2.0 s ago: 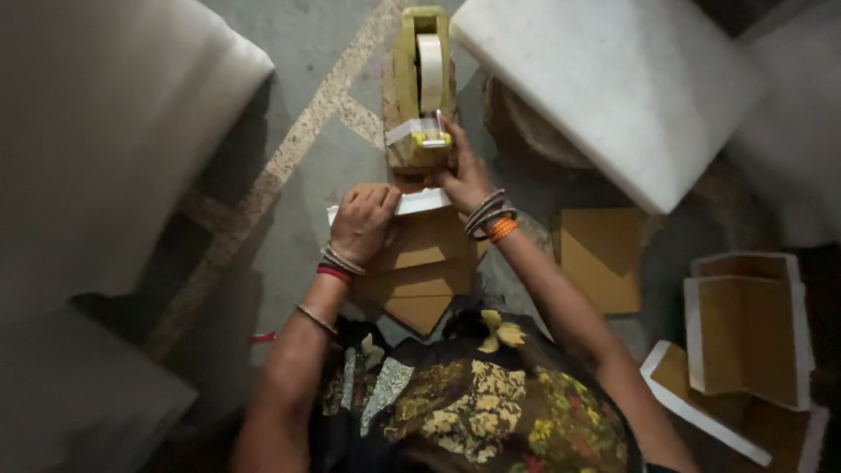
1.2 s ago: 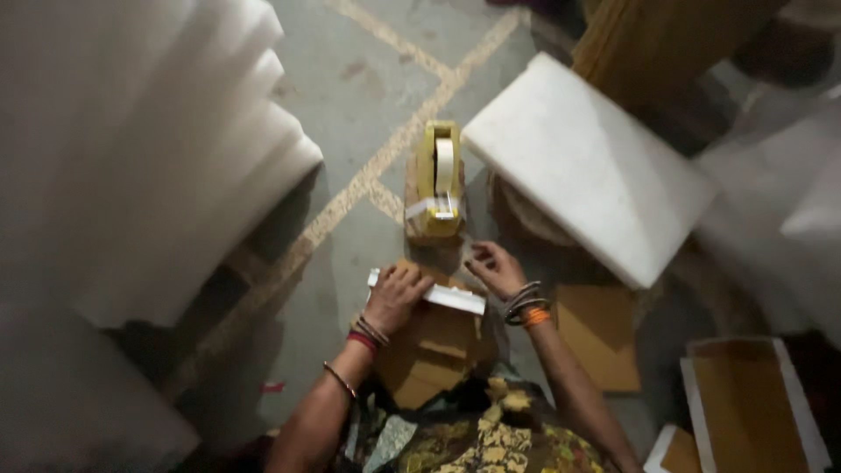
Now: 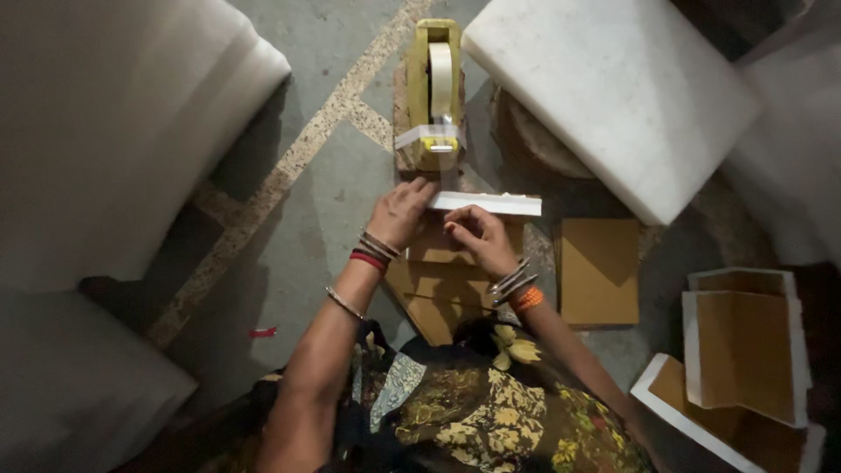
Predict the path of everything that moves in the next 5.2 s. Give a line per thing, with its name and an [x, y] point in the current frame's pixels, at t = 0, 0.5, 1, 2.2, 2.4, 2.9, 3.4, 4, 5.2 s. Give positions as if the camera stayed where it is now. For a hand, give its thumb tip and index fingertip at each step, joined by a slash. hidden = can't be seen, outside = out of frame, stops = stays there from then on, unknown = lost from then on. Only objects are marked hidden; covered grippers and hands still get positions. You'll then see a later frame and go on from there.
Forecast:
L-shaped white foam corner with cardboard lining: [473, 223] [480, 214] [473, 220] [471, 255] [469, 267] [469, 269] [474, 278] [821, 469] outside
L-shaped white foam corner with cardboard lining: [686, 414] [686, 414] [686, 414] [686, 414] [686, 414] [686, 414] [686, 414] [686, 414] [702, 432]
left hand: [425, 213]/[433, 189] [434, 209]/[431, 180] [429, 210]/[429, 184] [426, 246]/[429, 221] [435, 252]/[424, 234] [434, 255]/[421, 238] [434, 269]/[437, 226] [456, 267]/[448, 219] [405, 252]/[393, 194]
right hand: [455, 229]/[451, 222] [447, 224]/[442, 220] [467, 201]/[476, 191] [446, 207]/[460, 159] [441, 224]/[449, 186] [467, 231]/[481, 185] [490, 283]/[480, 249] [734, 393]/[780, 362] [691, 456]/[725, 446]

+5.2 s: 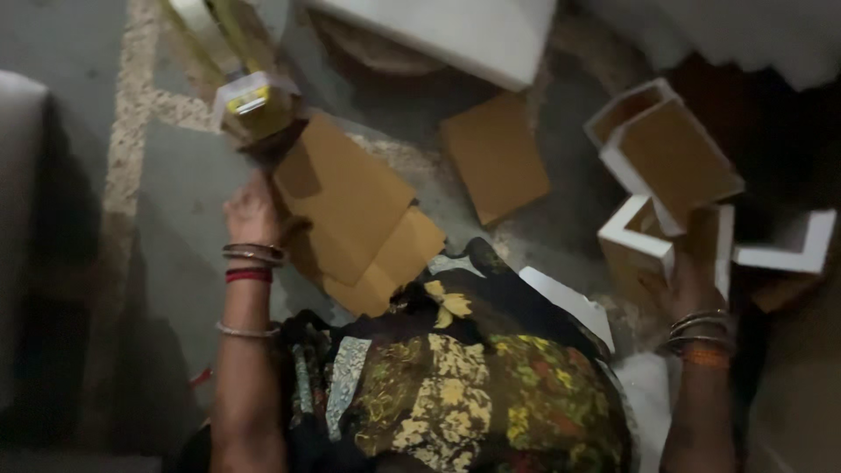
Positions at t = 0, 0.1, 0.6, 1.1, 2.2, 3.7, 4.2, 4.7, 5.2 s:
L-shaped white foam corner with cardboard lining: [640, 247] [652, 245] [591, 228] stops
L-shaped white foam piece: [568, 300] [568, 300] [568, 300] [602, 328] [335, 181] [392, 265] [368, 226] [342, 201] [334, 203]
larger brown cardboard sheet: [339, 197] [339, 197] [339, 197] [339, 197] [346, 259] [281, 200] [295, 183] hidden hidden
left hand: [308, 220]/[260, 168] [305, 220]/[265, 173] [291, 216]/[243, 165] [285, 215]/[246, 176] [271, 165]/[269, 160] [277, 181]/[264, 150] [308, 170]/[309, 145] [332, 199]/[322, 172] [321, 198]/[312, 174]
right hand: [640, 270]/[667, 246] [649, 266]/[686, 239] [628, 293]/[644, 281] [602, 306]/[595, 291] [407, 205]/[379, 200] [432, 253]/[407, 261] [408, 240]/[380, 223] [388, 214]/[359, 191] [383, 171]/[357, 134]

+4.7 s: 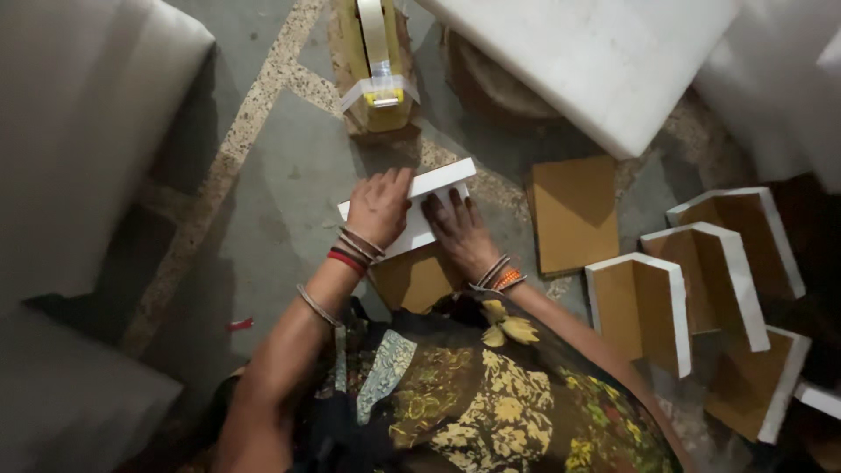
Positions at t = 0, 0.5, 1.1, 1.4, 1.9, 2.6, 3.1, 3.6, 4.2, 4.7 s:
L-shaped white foam piece: [410, 208] [406, 207] [409, 208] [405, 206] [406, 204] [406, 204] [404, 183] [399, 185] [395, 184] [376, 179]
small brown cardboard sheet: [576, 214] [576, 214] [576, 214] [572, 203] [573, 212] [512, 239] [398, 230] [411, 218] [407, 220] [398, 212]
left hand: [407, 203]/[408, 177] [397, 198]/[398, 175] [396, 201]/[388, 175] [394, 200]/[385, 176] [394, 197]/[384, 170] [397, 197]/[389, 173] [396, 191]/[388, 167] [383, 206]/[383, 175] [384, 202]/[381, 173] [365, 189]/[364, 164]
right hand: [444, 234]/[427, 204] [461, 194]/[452, 153] [541, 222]/[580, 190] [543, 226]/[568, 193] [570, 227]/[607, 207] [563, 248]/[552, 231] [419, 207]/[403, 193] [447, 184]/[483, 137] [411, 194]/[438, 147] [462, 117]/[447, 92]

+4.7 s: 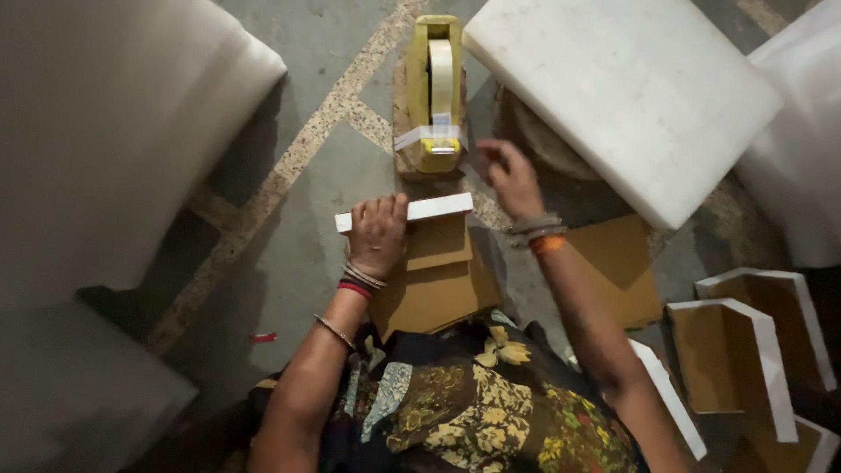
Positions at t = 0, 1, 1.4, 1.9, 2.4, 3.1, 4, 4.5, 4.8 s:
L-shaped white foam piece: [410, 214] [414, 214] [412, 214] [417, 220] [426, 231] [455, 224] [484, 196] [477, 203] [480, 213]
small brown cardboard sheet: [427, 244] [431, 244] [428, 243] [429, 249] [432, 264] [453, 253] [482, 235] [473, 241] [469, 250]
left hand: [399, 222]/[401, 200] [402, 219]/[406, 194] [401, 211]/[407, 194] [407, 219]/[412, 200] [416, 227]/[423, 211] [405, 229]/[413, 204] [438, 213]/[437, 190] [431, 223]/[429, 198] [426, 232]/[428, 191]
right hand: [493, 169]/[481, 146] [474, 212]/[480, 208] [462, 211]/[466, 152] [457, 188]/[471, 138] [465, 213]/[468, 189] [520, 173]/[504, 153] [450, 227]/[447, 223] [470, 192]/[477, 174] [440, 172]/[449, 125]

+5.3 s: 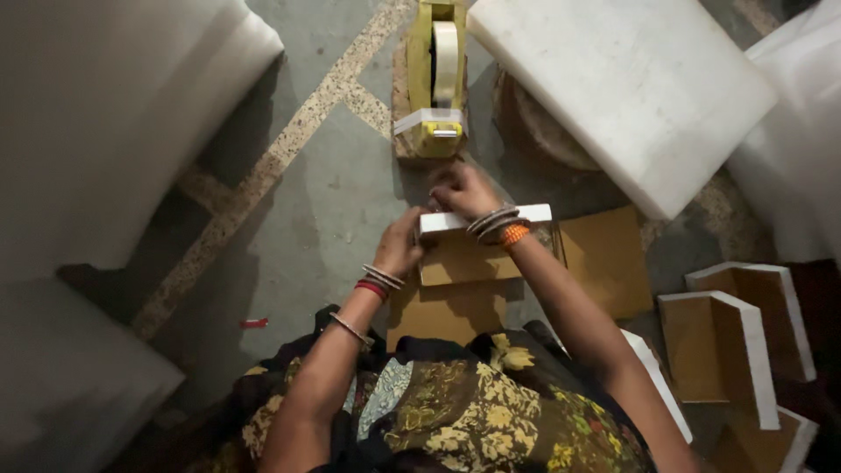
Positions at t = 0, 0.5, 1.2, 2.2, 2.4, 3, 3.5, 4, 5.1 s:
L-shaped white foam piece: [478, 222] [469, 236] [489, 172] [427, 225] [412, 207] [409, 197] [410, 204] [406, 212] [428, 255]
small brown cardboard sheet: [470, 258] [472, 267] [487, 223] [448, 256] [433, 241] [431, 232] [429, 237] [425, 243] [443, 287]
left hand: [424, 240]/[428, 211] [421, 241]/[418, 219] [457, 219]/[432, 189] [436, 233]/[445, 201] [422, 212]/[427, 183] [421, 199]/[429, 172] [422, 207]/[430, 179] [413, 214]/[432, 189] [439, 256]/[451, 238]
right hand: [437, 187]/[437, 169] [459, 214]/[457, 189] [501, 233]/[510, 204] [454, 139]/[450, 135] [466, 213]/[462, 206] [459, 215]/[459, 212] [455, 231]/[458, 213] [467, 220]/[471, 176] [458, 244]/[458, 201]

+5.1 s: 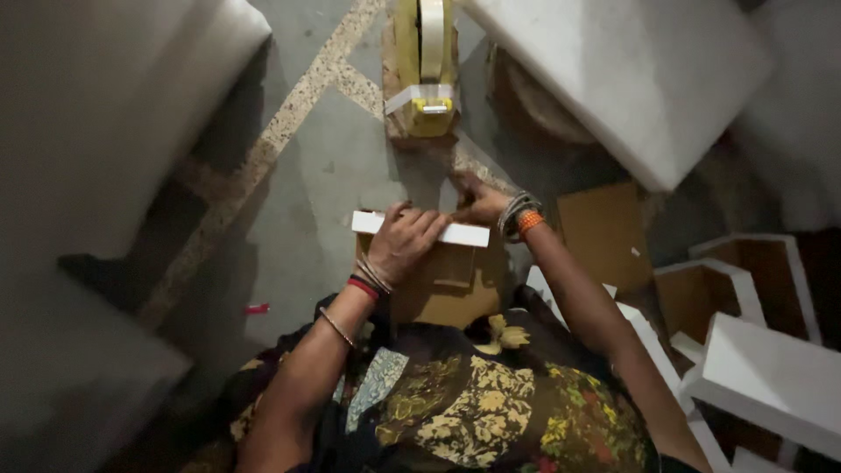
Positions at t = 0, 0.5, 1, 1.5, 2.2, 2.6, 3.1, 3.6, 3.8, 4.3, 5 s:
L-shaped white foam piece: [420, 233] [451, 210] [457, 201] [469, 183] [473, 176] [470, 176] [476, 181] [476, 215] [482, 214] [478, 223] [471, 214]
small brown cardboard sheet: [436, 264] [445, 241] [454, 235] [465, 220] [475, 213] [466, 215] [465, 218] [472, 246] [478, 244] [474, 253] [460, 247]
left hand: [431, 233]/[443, 214] [409, 217]/[411, 189] [405, 211]/[413, 178] [419, 193]/[418, 163] [440, 193]/[427, 167] [434, 199]/[423, 174] [434, 200]/[425, 174] [440, 232]/[440, 206] [433, 226]/[437, 200] [449, 236]/[449, 208] [421, 221]/[426, 202]
right hand: [452, 221]/[450, 177] [503, 225]/[485, 194] [439, 84]/[435, 89] [443, 209]/[438, 202] [439, 211]/[436, 207] [464, 166]/[471, 157] [440, 138]/[434, 141] [444, 168]/[440, 174] [443, 176]/[442, 185] [451, 199]/[448, 202] [488, 228]/[472, 197]

